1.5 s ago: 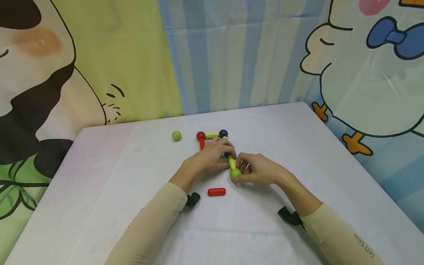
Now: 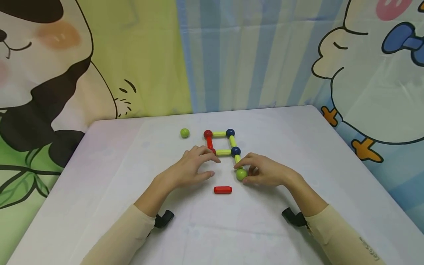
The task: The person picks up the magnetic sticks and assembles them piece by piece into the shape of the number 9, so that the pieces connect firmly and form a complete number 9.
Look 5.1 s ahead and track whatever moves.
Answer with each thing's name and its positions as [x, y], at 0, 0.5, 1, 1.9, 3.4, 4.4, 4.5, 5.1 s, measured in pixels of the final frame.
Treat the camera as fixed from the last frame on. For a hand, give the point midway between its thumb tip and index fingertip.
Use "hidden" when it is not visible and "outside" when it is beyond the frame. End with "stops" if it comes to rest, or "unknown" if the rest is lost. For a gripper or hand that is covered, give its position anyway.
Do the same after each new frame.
red magnetic stick: [223, 190] [223, 190] [223, 190] [224, 184] [226, 176] stops
left hand: [214, 169] [217, 183] [223, 192] [222, 187] [219, 175] [187, 140] [187, 139] [186, 135]
right hand: [237, 177] [237, 177] [235, 177] [235, 177] [231, 177] [225, 179] stops

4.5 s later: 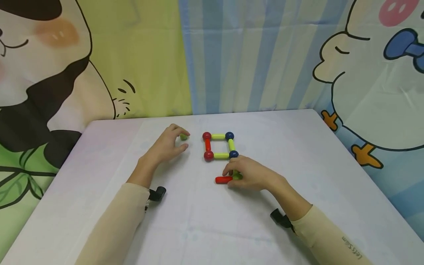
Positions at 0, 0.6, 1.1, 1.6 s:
green magnetic ball: [184, 136] [183, 137] [184, 143] [188, 154]
left hand: [186, 141] [185, 137] [186, 144] [189, 153]

